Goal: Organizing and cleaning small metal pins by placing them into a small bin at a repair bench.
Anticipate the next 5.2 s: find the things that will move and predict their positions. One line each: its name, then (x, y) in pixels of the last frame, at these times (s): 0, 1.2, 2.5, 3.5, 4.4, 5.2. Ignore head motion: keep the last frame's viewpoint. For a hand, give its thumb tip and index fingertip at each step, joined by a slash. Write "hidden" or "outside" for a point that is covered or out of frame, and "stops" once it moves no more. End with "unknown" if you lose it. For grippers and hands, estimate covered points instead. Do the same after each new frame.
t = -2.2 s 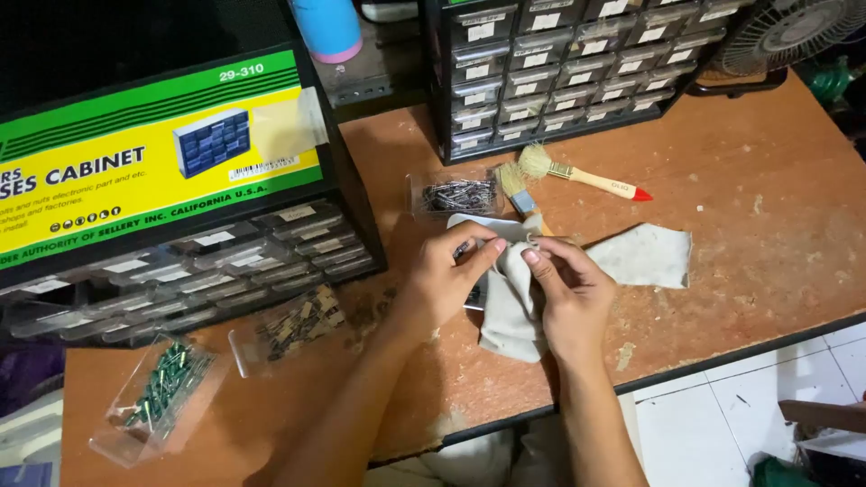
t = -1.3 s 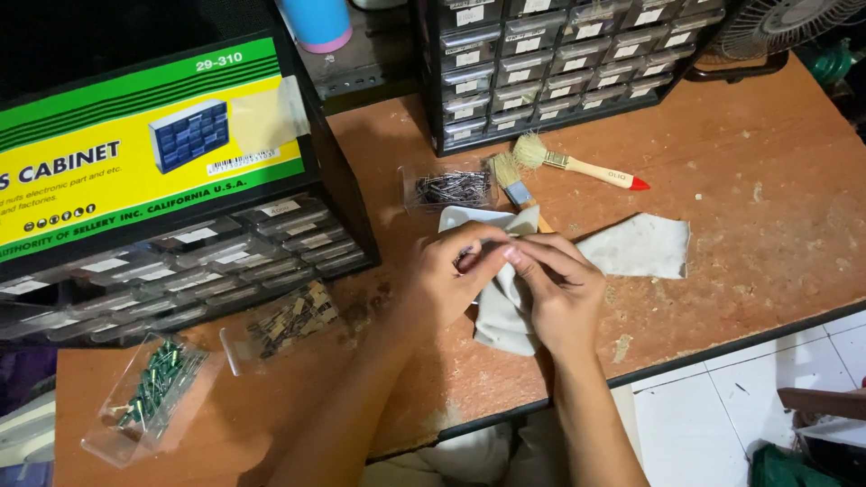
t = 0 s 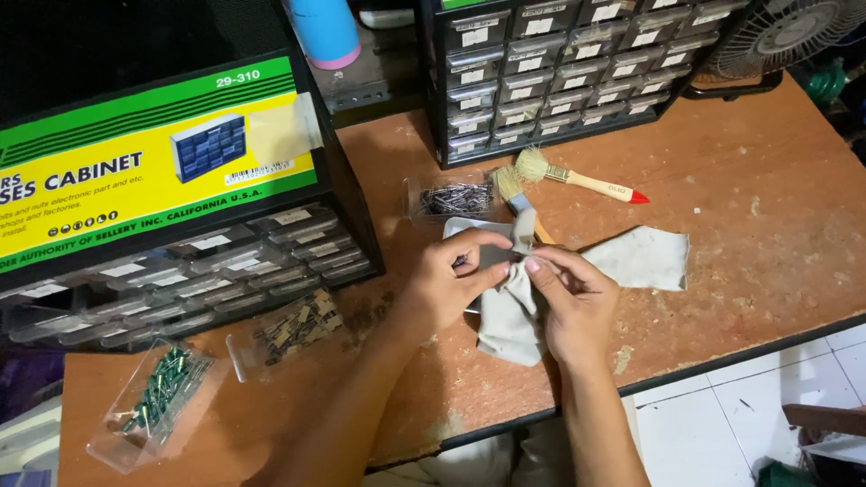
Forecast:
small dark component with metal pins: (518, 257) (497, 231) (496, 265) (455, 206) hidden hidden
small dark component with metal pins: hidden hidden hidden hidden (471, 232) (498, 254)
left hand: (506, 270)/(509, 248) (499, 244)/(498, 233) (500, 267)/(500, 269) (467, 202)/(467, 205) (468, 236)/(479, 217) (494, 253)/(509, 243)
right hand: (526, 261)/(534, 251) (519, 257)/(521, 246) (504, 275)/(506, 253) (526, 259)/(542, 249) (521, 259)/(539, 247) (509, 261)/(522, 242)

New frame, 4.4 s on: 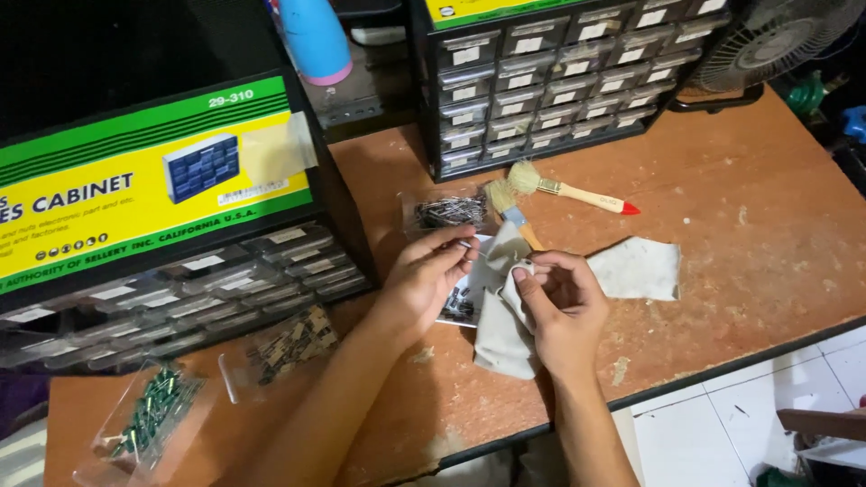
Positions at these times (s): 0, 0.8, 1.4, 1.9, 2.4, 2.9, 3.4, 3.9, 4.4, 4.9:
small dark component with metal pins: (465, 245) (493, 267) (500, 274) (493, 270) (492, 273) (502, 277) stops
left hand: (463, 249)/(473, 229) (489, 266)/(503, 255) (494, 274)/(496, 269) (482, 279)/(479, 274) (484, 282)/(481, 278) (496, 284)/(496, 279) (487, 280)/(485, 276) (489, 282)/(487, 280) (485, 279)/(483, 275) (493, 279)/(501, 273)
right hand: (516, 271)/(533, 259) (504, 274)/(517, 255) (523, 278)/(539, 263) (510, 275)/(529, 259) (494, 285)/(502, 272) (505, 283)/(508, 271) (513, 287)/(510, 270) (509, 285)/(515, 273) (510, 279)/(511, 271) (504, 283)/(511, 275)

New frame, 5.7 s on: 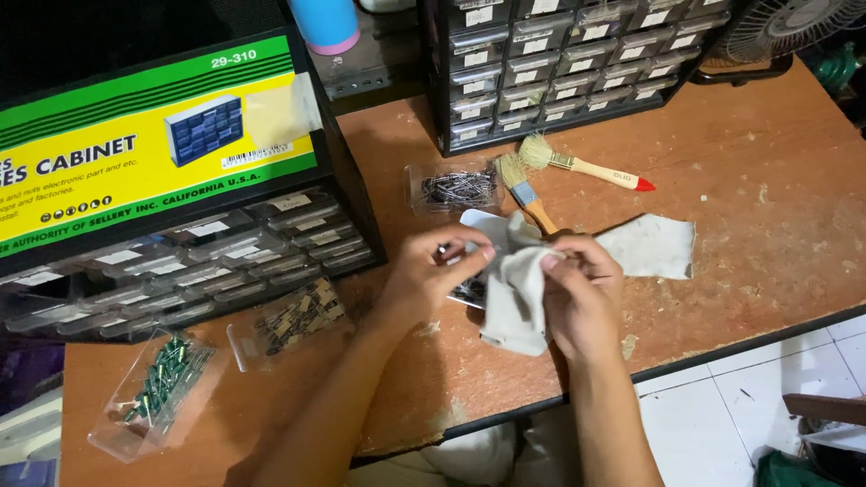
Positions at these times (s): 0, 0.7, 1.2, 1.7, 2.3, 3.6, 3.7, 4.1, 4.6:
small dark component with metal pins: hidden hidden (498, 241) (504, 250) (512, 247) (514, 239) (512, 236) (513, 243) (515, 244)
left hand: (494, 261)/(495, 250) (437, 225)/(469, 199) (494, 249)/(499, 206) (494, 256)/(511, 230) (506, 249)/(511, 249) (507, 243)/(507, 239) (498, 239)/(501, 238) (511, 256)/(511, 248) (504, 245)/(507, 240)
right hand: (540, 258)/(545, 248) (557, 248)/(564, 239) (527, 245)/(535, 231) (511, 258)/(519, 244) (526, 248)/(539, 234) (513, 247)/(516, 236) (525, 247)/(523, 236) (508, 256)/(514, 237) (549, 239)/(532, 243)

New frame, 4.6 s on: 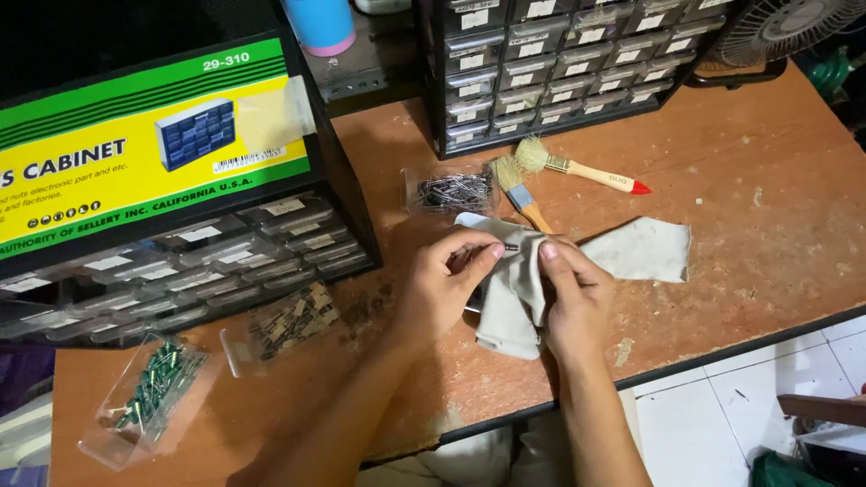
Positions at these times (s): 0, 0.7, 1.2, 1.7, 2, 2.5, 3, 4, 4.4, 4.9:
small dark component with metal pins: (510, 248) (505, 252) (507, 258) (507, 259) (462, 194) hidden hidden hidden hidden hidden
left hand: (499, 248)/(502, 243) (504, 256)/(505, 242) (507, 256)/(508, 244) (506, 264)/(509, 254) (462, 203)/(456, 194) (464, 208)/(481, 195) (497, 258)/(492, 242) (497, 254)/(494, 252) (492, 254)/(486, 249) (492, 260)/(488, 249)
right hand: (544, 242)/(527, 246) (512, 258)/(516, 251) (501, 268)/(502, 265) (521, 254)/(522, 246) (572, 239)/(566, 234) (563, 239)/(559, 235) (523, 246)/(525, 237) (510, 258)/(513, 252) (497, 259)/(506, 248) (503, 256)/(510, 247)

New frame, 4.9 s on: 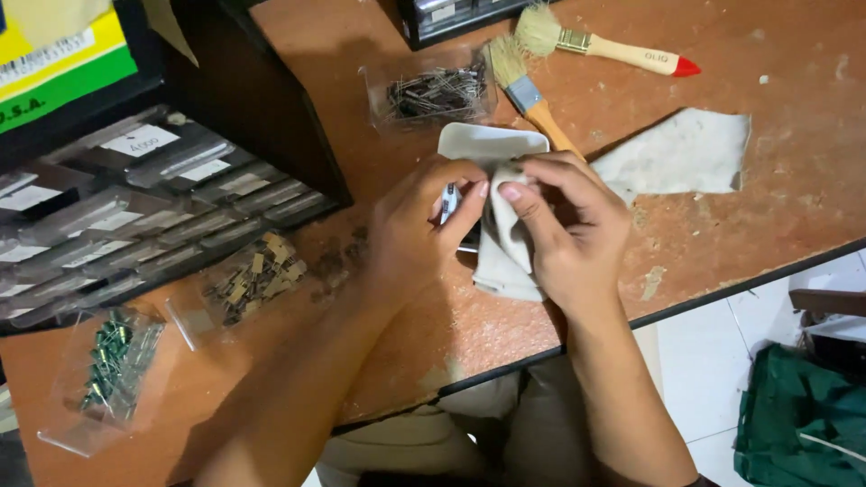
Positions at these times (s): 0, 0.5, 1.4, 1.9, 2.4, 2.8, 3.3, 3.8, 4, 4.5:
small dark component with metal pins: (490, 177) (493, 180) (494, 178) (493, 170) (477, 167) (485, 166) (471, 161) (484, 171) (480, 176) (468, 177)
left hand: (487, 187)/(480, 174) (486, 181)/(482, 175) (491, 180)/(483, 173) (480, 173)/(482, 167) (471, 168)/(475, 163) (483, 167)/(480, 158) (467, 166)/(469, 158) (487, 173)/(486, 166) (480, 181)/(488, 172) (454, 166)/(478, 160)
right hand: (501, 182)/(510, 169) (511, 176)/(523, 165) (507, 176)/(521, 167) (508, 171)/(515, 162) (489, 165)/(499, 147) (501, 155)/(494, 152) (528, 149)/(523, 140) (488, 165)/(493, 164) (485, 168)/(489, 163) (474, 190)/(473, 192)

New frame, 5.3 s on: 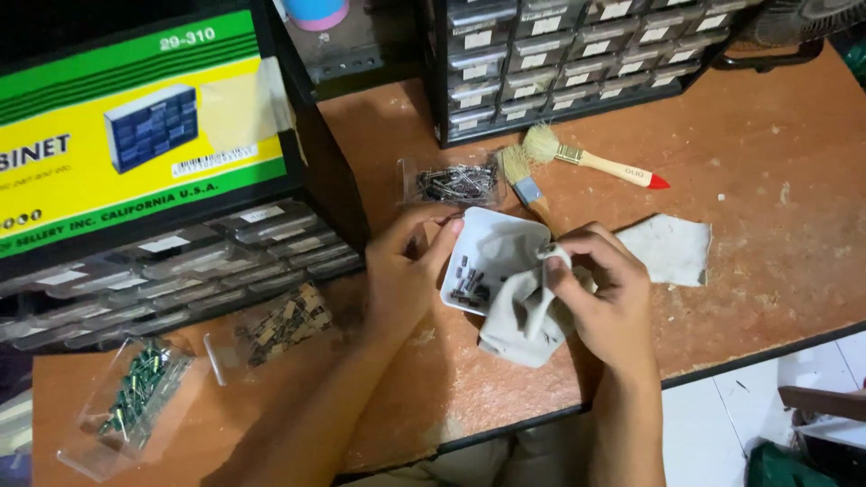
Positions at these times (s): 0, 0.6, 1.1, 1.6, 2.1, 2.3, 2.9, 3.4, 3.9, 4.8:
light grey wiping cloth: (525, 308) (528, 307) (505, 308) (499, 308) (498, 325) (508, 308) (507, 306) (505, 307) (502, 311) (501, 315)
small dark component with metal pins: hidden hidden (453, 248) (473, 252) (493, 262) (499, 265) (497, 260) (499, 262) (496, 265) (492, 270)
left hand: (460, 221)/(457, 206) (438, 221)/(469, 196) (450, 252)/(469, 224) (460, 263)/(475, 235) (492, 284)/(511, 262) (495, 272)/(499, 255) (488, 263)/(495, 259) (489, 263)/(494, 260) (492, 265)/(495, 262) (483, 267)/(483, 266)
right hand: (548, 259)/(549, 264) (551, 253)/(550, 256) (506, 257)/(509, 264) (484, 267)/(485, 252) (492, 270)/(497, 265) (511, 266)/(513, 258) (509, 255)/(506, 254) (514, 257)/(511, 249) (508, 261)/(507, 251) (495, 271)/(492, 262)

